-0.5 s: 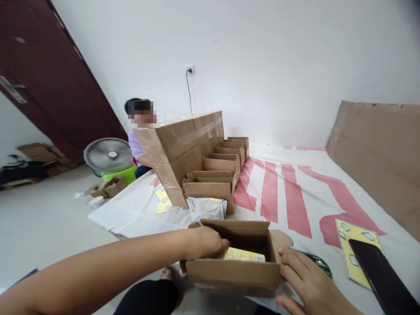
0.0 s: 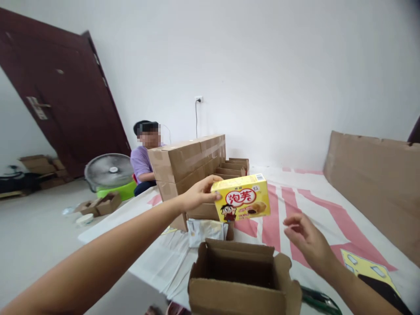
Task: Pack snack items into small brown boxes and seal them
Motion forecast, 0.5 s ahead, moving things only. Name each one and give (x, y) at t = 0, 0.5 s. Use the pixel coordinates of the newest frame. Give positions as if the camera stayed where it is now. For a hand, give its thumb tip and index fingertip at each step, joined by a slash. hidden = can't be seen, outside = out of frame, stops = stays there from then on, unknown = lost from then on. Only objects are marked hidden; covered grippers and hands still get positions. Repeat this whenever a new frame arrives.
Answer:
yellow snack box: (241, 199) (241, 189)
left hand: (223, 198)/(223, 186) (232, 184)/(229, 176)
right hand: (285, 228)/(284, 226) (249, 197)/(256, 186)

